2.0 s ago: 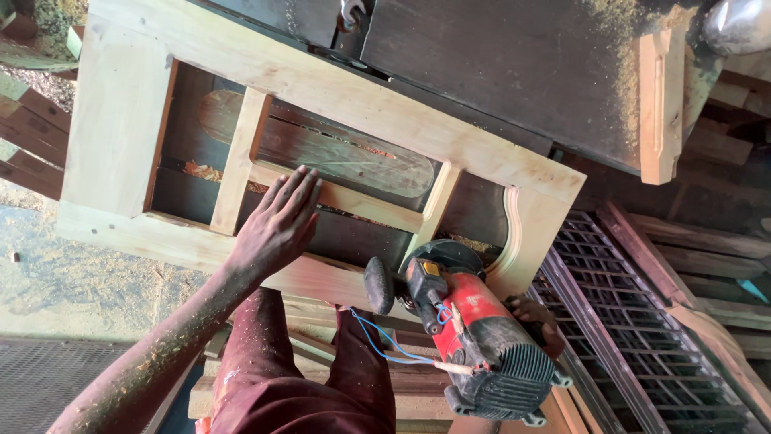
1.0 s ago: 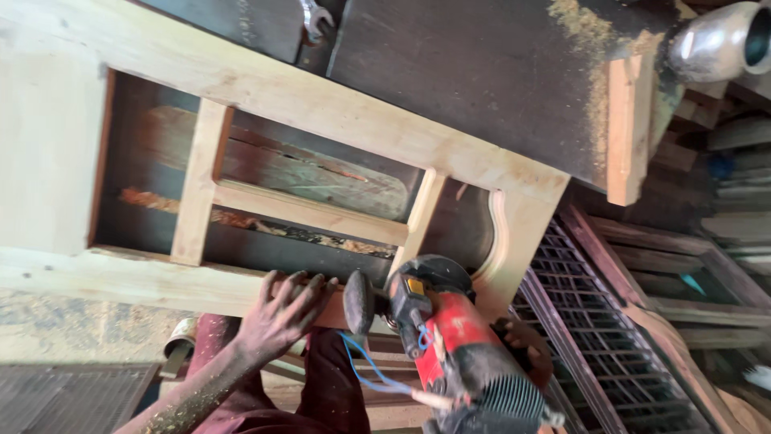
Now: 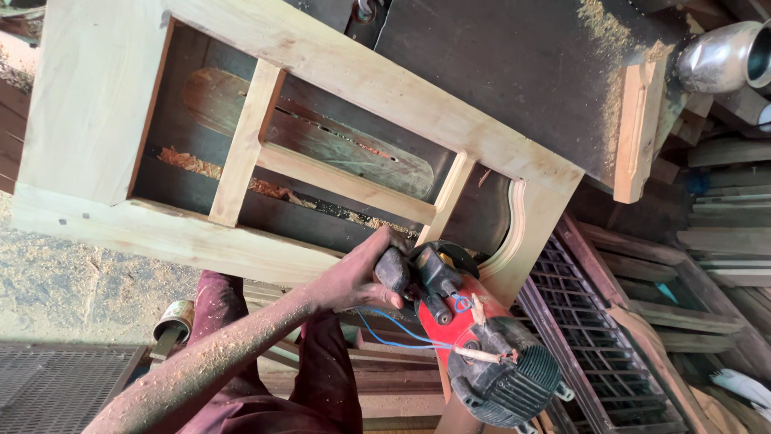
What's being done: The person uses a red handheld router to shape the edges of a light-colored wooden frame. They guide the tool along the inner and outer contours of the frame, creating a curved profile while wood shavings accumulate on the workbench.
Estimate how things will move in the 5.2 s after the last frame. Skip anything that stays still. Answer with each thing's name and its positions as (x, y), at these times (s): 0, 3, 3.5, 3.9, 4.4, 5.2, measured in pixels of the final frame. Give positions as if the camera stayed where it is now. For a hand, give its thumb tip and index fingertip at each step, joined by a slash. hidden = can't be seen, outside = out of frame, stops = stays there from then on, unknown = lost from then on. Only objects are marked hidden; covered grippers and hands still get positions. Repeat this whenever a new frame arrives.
red handheld router: (467, 328) (420, 165) (423, 167) (444, 171) (424, 175) (403, 167)
left hand: (401, 314)/(404, 250) (310, 164)/(290, 145) (283, 142)/(259, 120) (280, 172)/(259, 163) (258, 184)/(253, 171) (250, 68)/(244, 58)
right hand: (495, 344)/(483, 325) (539, 153)/(548, 165) (521, 174)/(529, 189) (528, 160)/(533, 179) (515, 165)/(521, 182) (476, 235)/(490, 249)

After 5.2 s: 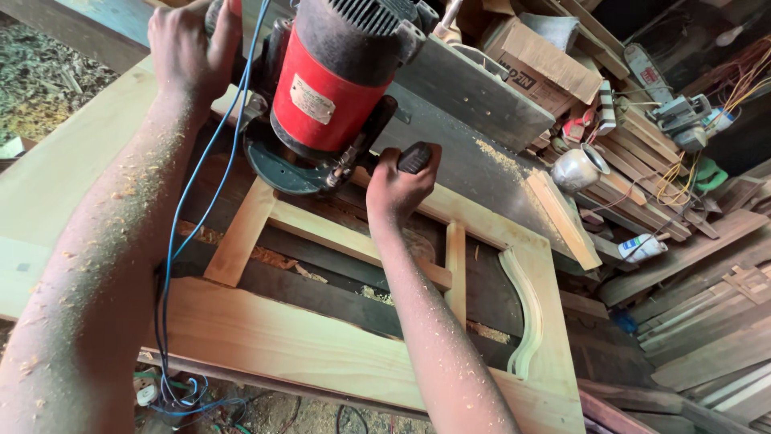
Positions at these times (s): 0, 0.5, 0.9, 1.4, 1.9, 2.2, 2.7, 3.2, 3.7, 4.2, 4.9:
red handheld router: (328, 84) (327, 80) (331, 92) (337, 86) (339, 92) (354, 100) (363, 107) (383, 114) (398, 119) (406, 134) (329, 130)
left hand: (227, 8)/(217, 35) (229, 14)/(226, 8) (222, 21)/(215, 51) (218, 46)/(203, 76) (217, 47)/(203, 82) (244, 53)/(227, 89) (257, 62)/(244, 98) (287, 82)/(272, 96) (310, 104)/(279, 114) (326, 127)/(296, 128) (185, 109)/(170, 123)
right hand: (397, 152)/(412, 155) (394, 159)/(408, 157) (397, 139)/(408, 141) (391, 107)/(398, 111) (396, 109)/(398, 112) (407, 117)/(410, 119) (415, 117)/(417, 117) (428, 123)/(434, 122) (440, 129)/(444, 129) (447, 139)/(451, 137) (404, 147)/(412, 149)

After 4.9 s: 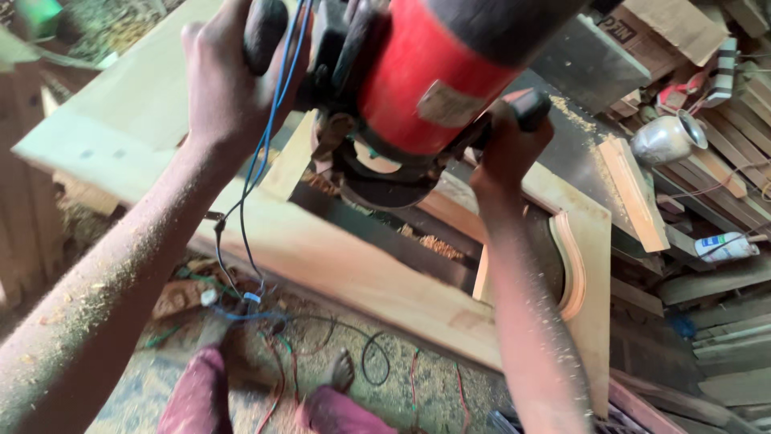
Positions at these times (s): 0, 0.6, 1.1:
red handheld router: (428, 78) (341, 162) (373, 161)
left hand: (296, 36)/(276, 49) (188, 118)/(155, 135) (211, 123)/(203, 107)
right hand: (495, 107)/(504, 111) (428, 181)/(440, 182) (449, 206)/(480, 199)

